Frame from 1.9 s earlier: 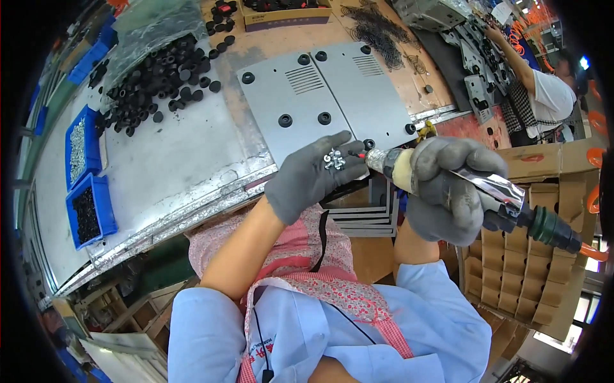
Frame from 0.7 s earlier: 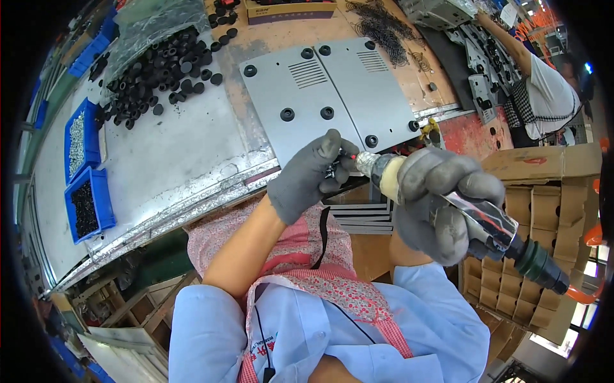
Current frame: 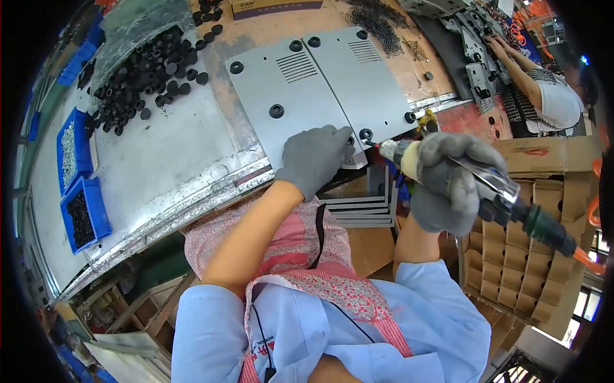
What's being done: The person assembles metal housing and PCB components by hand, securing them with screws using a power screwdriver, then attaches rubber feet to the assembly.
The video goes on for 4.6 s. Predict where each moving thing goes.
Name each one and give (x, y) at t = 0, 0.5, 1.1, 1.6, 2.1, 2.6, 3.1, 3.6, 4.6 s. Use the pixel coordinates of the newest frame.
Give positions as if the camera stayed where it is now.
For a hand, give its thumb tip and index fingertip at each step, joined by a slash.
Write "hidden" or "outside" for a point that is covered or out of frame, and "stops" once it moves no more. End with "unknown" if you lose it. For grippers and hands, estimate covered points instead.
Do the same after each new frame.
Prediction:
pneumatic power screwdriver: (467, 184) (438, 154) (408, 117) (380, 148) (431, 229) (401, 246) (389, 246) (417, 237) (404, 208)
handful of silver screws: hidden hidden hidden (308, 152) (295, 170) (280, 190) hidden hidden hidden
left hand: (350, 149)/(346, 134) (345, 154)/(344, 143) (357, 138)/(350, 132) (310, 134)/(318, 133) (288, 163)/(302, 152) (281, 163)/(299, 156) (276, 161)/(300, 175) (283, 113)/(271, 98) (254, 122)/(250, 113)
right hand: (466, 185)/(484, 147) (417, 150)/(424, 118) (432, 117)/(428, 99) (453, 180)/(479, 129) (429, 240)/(448, 176) (413, 260)/(446, 219) (401, 266)/(423, 217) (438, 256)/(488, 205) (406, 215)/(421, 157)

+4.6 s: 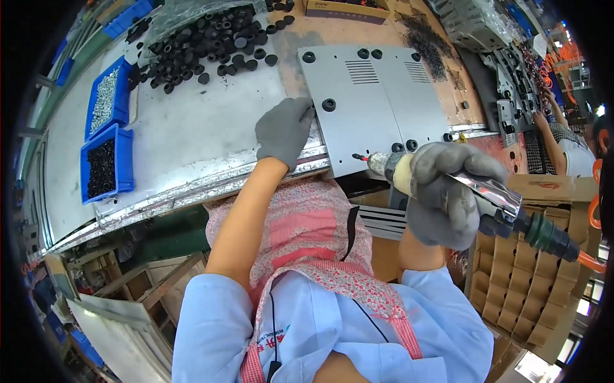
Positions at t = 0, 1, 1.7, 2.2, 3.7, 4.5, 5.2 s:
pneumatic power screwdriver: (467, 193) (458, 209) (465, 194) (475, 198) (461, 194) (371, 211) (416, 208)
round black rubber foot: (328, 104) (328, 104) (328, 104) (327, 104) (344, 161) stops
left hand: (311, 113)/(308, 104) (328, 143)/(341, 143) (327, 147)/(348, 135) (333, 113)/(320, 90) (352, 181)/(345, 169) (376, 172)/(378, 187) (365, 190)/(375, 185)
right hand: (465, 201)/(484, 156) (458, 234)/(495, 184) (496, 216)/(515, 168) (505, 219)/(527, 176) (452, 206)/(470, 157) (362, 237)/(380, 197) (411, 213)/(420, 198)

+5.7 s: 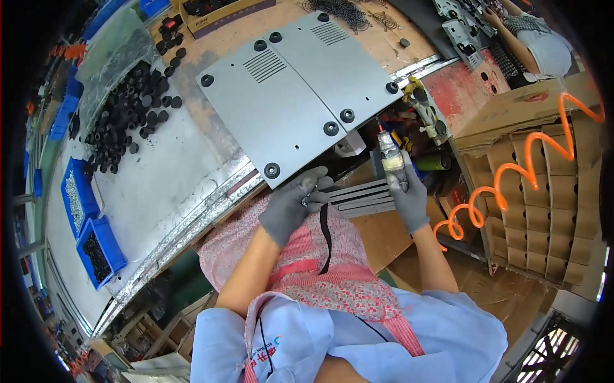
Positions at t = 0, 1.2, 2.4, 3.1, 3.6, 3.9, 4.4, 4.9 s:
pneumatic power screwdriver: (395, 170) (370, 195) (382, 192) (386, 183) (382, 196) (354, 234) (342, 238) (327, 234)
handful of silver screws: (306, 200) (303, 201) (319, 193) (310, 197) (303, 201) (297, 204) (292, 206) (287, 208)
left hand: (311, 174)/(321, 172) (303, 168)/(315, 175) (317, 185)/(326, 174) (325, 182)/(332, 175) (308, 175)/(317, 177) (293, 174)/(309, 179) (293, 182)/(309, 181) (271, 181)/(300, 177)
right hand: (388, 178)/(401, 153) (365, 211)/(379, 176) (378, 202)/(388, 174) (375, 199)/(397, 165) (374, 212)/(393, 177) (352, 249)/(364, 208) (345, 252)/(351, 217) (328, 249)/(339, 210)

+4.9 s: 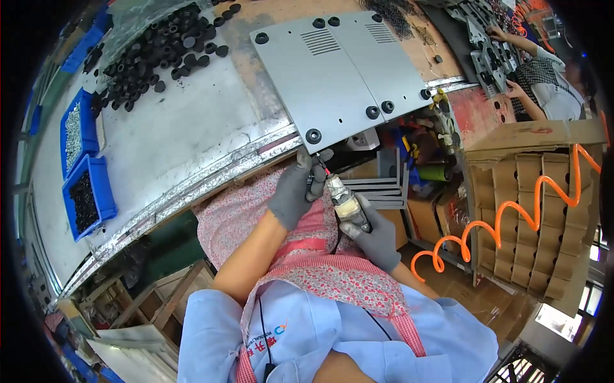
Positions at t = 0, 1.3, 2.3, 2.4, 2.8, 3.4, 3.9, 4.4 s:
pneumatic power screwdriver: (350, 211) (463, 144) (462, 106) stops
handful of silver screws: (310, 181) hidden (94, 170) hidden hidden hidden hidden hidden
round black rubber foot: (372, 112) (372, 112) (372, 112) (372, 112) (372, 112) (372, 112) (372, 112) (365, 56)
round black rubber foot: (313, 136) (313, 136) (313, 136) (313, 136) (313, 136) (313, 136) (313, 136) (273, 61)
grey L-shaped vented metal housing: (314, 79) (314, 79) (314, 79) (314, 79) (314, 79) (314, 79) (314, 79) (319, 64)
grey L-shaped vented metal housing: (380, 63) (380, 63) (380, 63) (380, 63) (380, 63) (380, 63) (380, 63) (397, 77)
left hand: (302, 150)/(326, 155) (314, 175)/(322, 167) (88, 155)/(93, 154) (72, 152)/(73, 153) (61, 170)/(58, 165) (53, 152)/(56, 137) (325, 157)/(337, 155) (312, 144)/(322, 134)
right hand: (343, 228)/(358, 193) (461, 153)/(472, 134) (372, 106)/(370, 85) (372, 104)/(370, 85) (370, 105)/(369, 86) (375, 108)/(375, 92) (415, 112)/(410, 106) (401, 113)/(394, 112)

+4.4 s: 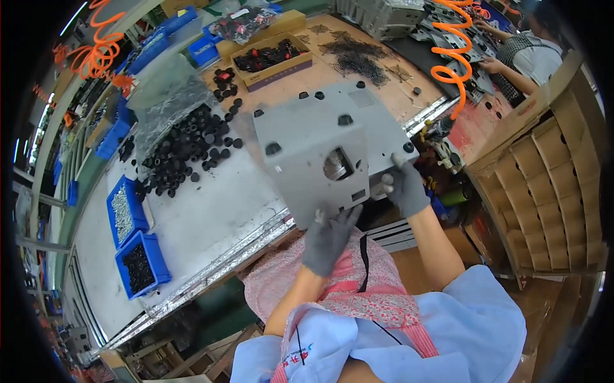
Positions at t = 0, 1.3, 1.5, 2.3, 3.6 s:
grey L-shaped vented metal housing: (312, 139) (253, 130) (251, 131) (255, 133) (242, 146)
grey L-shaped vented metal housing: (381, 124) (316, 108) (309, 105) stops
left hand: (324, 206)/(331, 196) (246, 170)/(242, 165) (247, 170)/(242, 167) (247, 177)/(244, 170) (294, 178)/(335, 167)
right hand: (395, 155)/(389, 157) (337, 164)/(331, 152) (375, 168)/(363, 154) (584, 151)/(589, 136) (353, 223)/(334, 196)

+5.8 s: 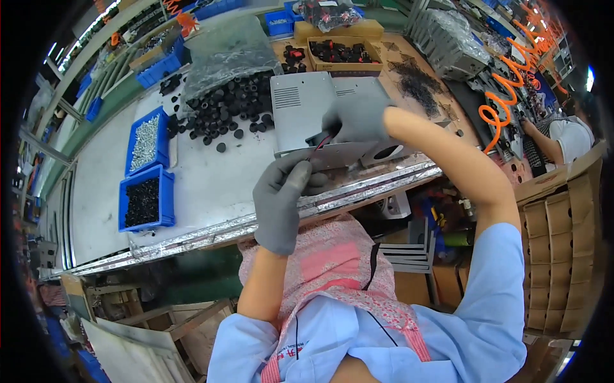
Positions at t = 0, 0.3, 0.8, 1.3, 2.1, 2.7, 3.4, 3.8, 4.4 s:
black cooling fan with red wire: (331, 126) (307, 159) stops
black wire fan guard: hidden hidden hidden hidden (429, 118) (446, 151) (400, 174) (326, 200) (302, 176)
black wire fan guard: hidden hidden hidden hidden (430, 118) (447, 150) (387, 159) stops
left hand: (298, 162)/(304, 152) (260, 165)/(254, 155) (293, 175)/(269, 140) (282, 178)/(253, 153) (274, 172)/(252, 154) (277, 172)/(254, 152) (258, 184)/(236, 168) (337, 200)/(333, 186) (293, 182)/(289, 181)
right hand: (342, 139)/(335, 128) (328, 131)/(315, 123) (449, 143)/(450, 134) (423, 132)/(433, 123) (413, 122)/(436, 110) (426, 147)/(442, 144) (385, 187)/(404, 152) (371, 188)/(371, 163) (451, 157)/(449, 145)

